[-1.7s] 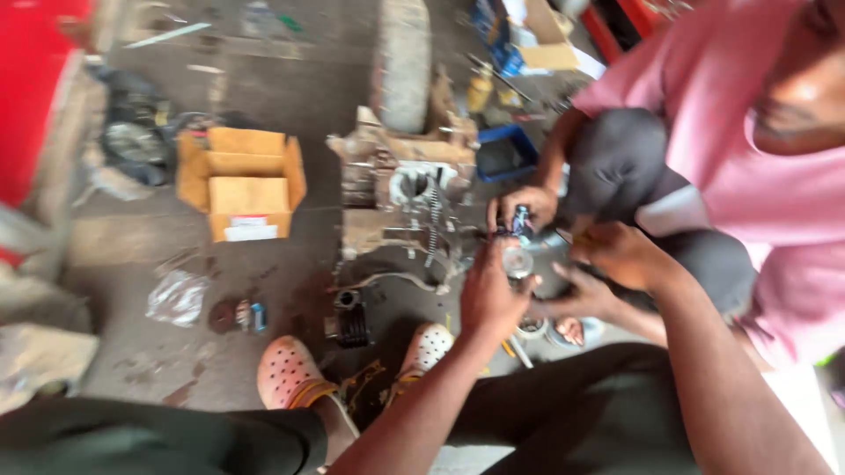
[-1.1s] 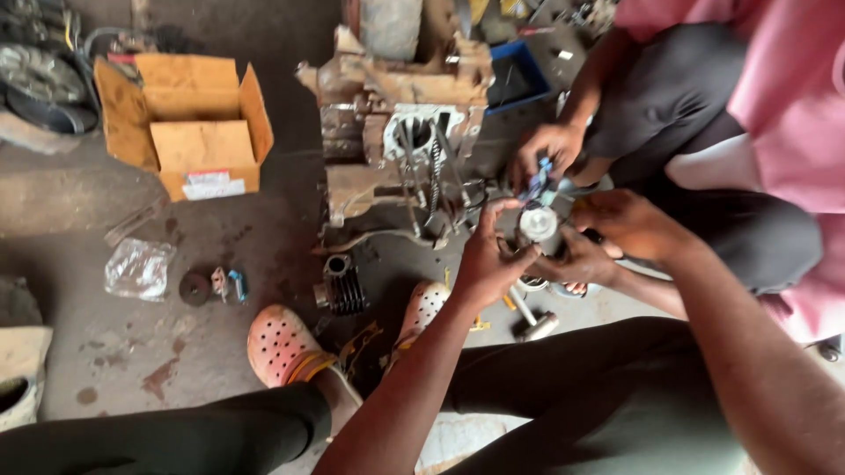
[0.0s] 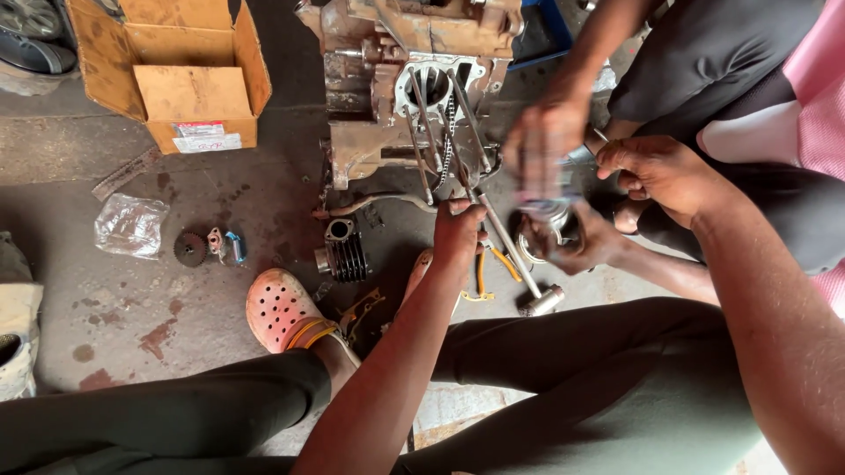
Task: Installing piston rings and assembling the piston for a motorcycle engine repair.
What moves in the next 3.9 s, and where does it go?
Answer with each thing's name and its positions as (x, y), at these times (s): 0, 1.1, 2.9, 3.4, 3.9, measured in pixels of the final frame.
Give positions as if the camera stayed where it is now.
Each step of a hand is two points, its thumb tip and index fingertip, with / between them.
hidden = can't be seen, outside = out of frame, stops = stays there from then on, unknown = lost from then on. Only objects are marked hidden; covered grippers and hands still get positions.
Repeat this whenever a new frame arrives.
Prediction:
left hand: (483, 211)/(469, 205) (474, 205)/(465, 203) (348, 292)/(356, 296) unknown
right hand: (604, 159)/(598, 170) (608, 148)/(607, 153) unknown

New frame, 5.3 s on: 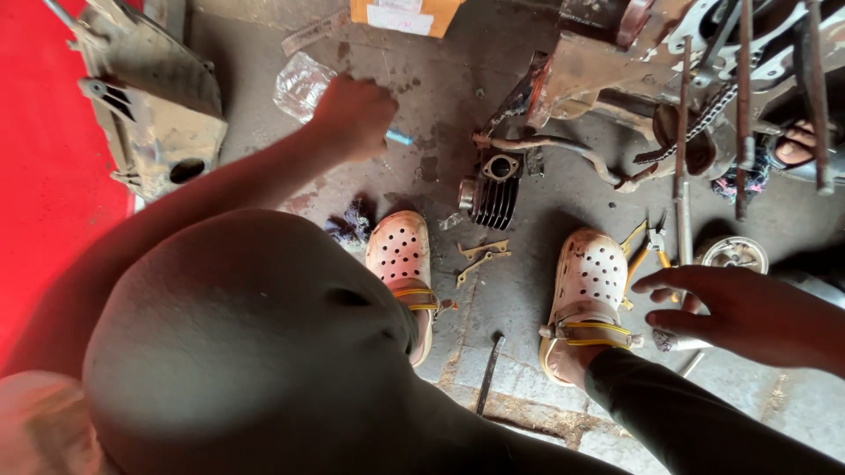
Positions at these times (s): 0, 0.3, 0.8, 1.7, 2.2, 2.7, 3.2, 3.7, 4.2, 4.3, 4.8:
steel piston pin: (396, 136) (720, 156) (745, 210) (759, 182) (822, 208) (820, 181) (827, 222) (805, 216) (796, 218) (792, 210) (765, 236)
small blue plastic wrapper: (399, 137) (731, 158) (746, 207) (764, 158) outside (842, 144) (843, 217) (836, 220) (844, 236) outside outside
left hand: (373, 138)/(370, 123) (535, 124)/(509, 126) (790, 206)/(783, 179) (838, 230)/outside (815, 161)/outside outside (813, 258)/outside (799, 259)/outside outside outside outside
right hand: (647, 319)/(643, 294) (708, 311)/(693, 241) (737, 260)/(730, 191) (795, 218)/(790, 181) outside outside/(832, 191) (842, 263)/outside outside outside outside outside

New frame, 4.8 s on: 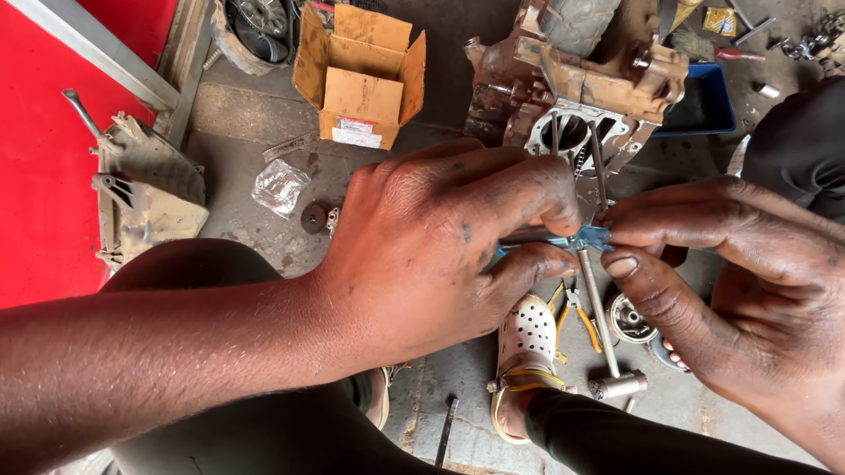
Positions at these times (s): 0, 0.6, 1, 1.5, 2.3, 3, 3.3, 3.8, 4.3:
steel piston pin: (539, 239) (559, 237) (559, 213) (586, 235) (599, 263) (615, 252) (604, 254) (582, 265) (588, 262)
small blue plastic wrapper: (586, 239) (595, 225) (573, 212) (591, 231) (599, 263) (616, 252) (608, 252) (582, 265) (589, 254)
left hand: (569, 268)/(553, 217) (578, 263)/(579, 215) (558, 236)/(563, 220) (557, 232)/(568, 219) (584, 240)/(626, 220) (590, 248)/(615, 207) (586, 255)/(606, 207) (566, 260)/(571, 212) (569, 255)/(546, 195)
right hand: (621, 267)/(621, 235) (614, 256)/(618, 217) (594, 247)/(604, 225) (618, 230)/(628, 215) (649, 239)/(637, 217) (635, 248)/(630, 215) (640, 250)/(632, 221) (610, 257)/(609, 233) (647, 223)/(621, 216)

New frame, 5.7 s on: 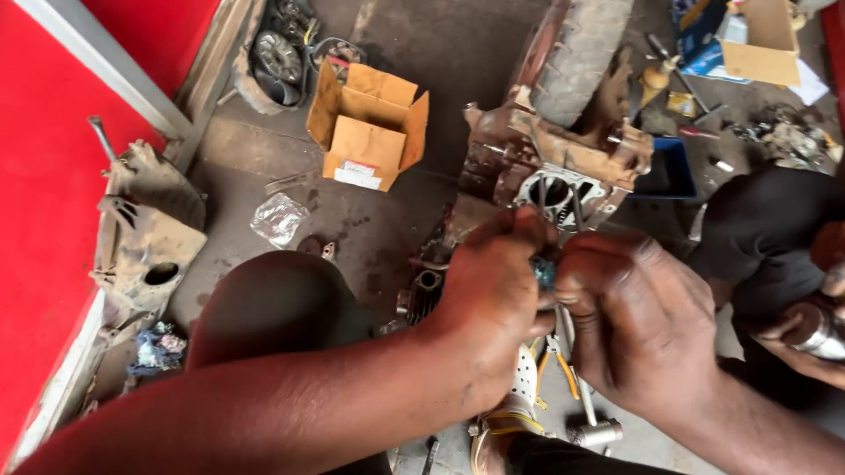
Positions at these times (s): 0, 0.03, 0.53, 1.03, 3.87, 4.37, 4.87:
steel piston pin: (543, 276) (540, 274) (538, 278) (556, 276) hidden hidden (725, 261)
small blue plastic wrapper: (543, 273) (542, 272) (545, 279) (590, 281) (441, 438) stops
green, blue and purple rag: (158, 350) (158, 350) (158, 350) (158, 350) (642, 312) (656, 277) (666, 280)
left hand: (530, 233)/(558, 242) (530, 228)/(554, 243) (540, 205)/(556, 235) (559, 245)/(575, 233) (666, 275)/(680, 243) (657, 242)/(632, 274) (694, 242)/(707, 241)
right hand: (573, 273)/(580, 269) (573, 273)/(580, 270) (579, 307)/(566, 299) (640, 269)/(664, 271) (732, 301)/(714, 287) unknown

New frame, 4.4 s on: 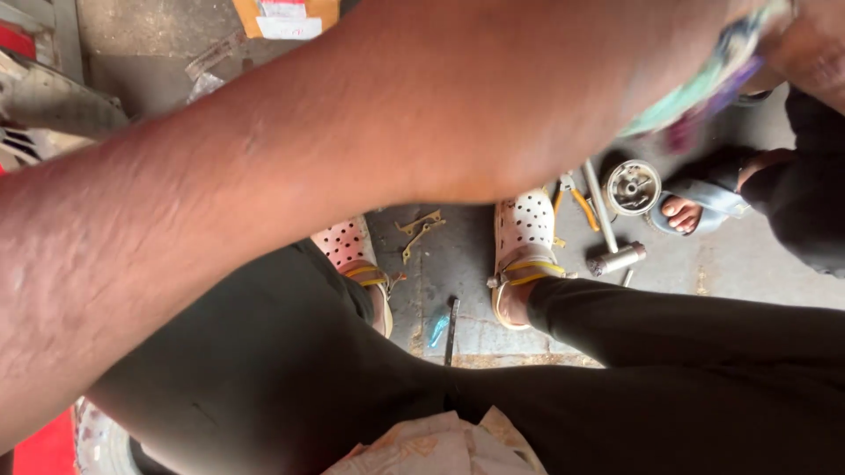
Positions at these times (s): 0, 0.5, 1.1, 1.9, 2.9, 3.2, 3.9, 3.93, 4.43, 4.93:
steel piston pin: hidden (840, 25) outside hidden outside outside outside outside outside hidden
green, blue and purple rag: (706, 90) (737, 88) hidden (708, 80) outside (828, 63) hidden hidden (772, 16) outside

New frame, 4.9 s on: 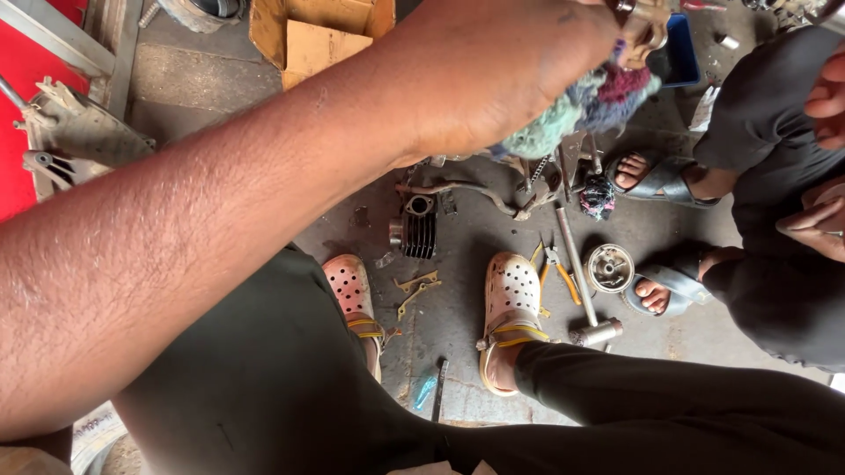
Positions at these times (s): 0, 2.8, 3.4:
green, blue and purple rag: (584, 106) (618, 217) (583, 181)
left hand: (603, 33)/(575, 82) (794, 38)/(679, 149) (763, 47)/(661, 94)

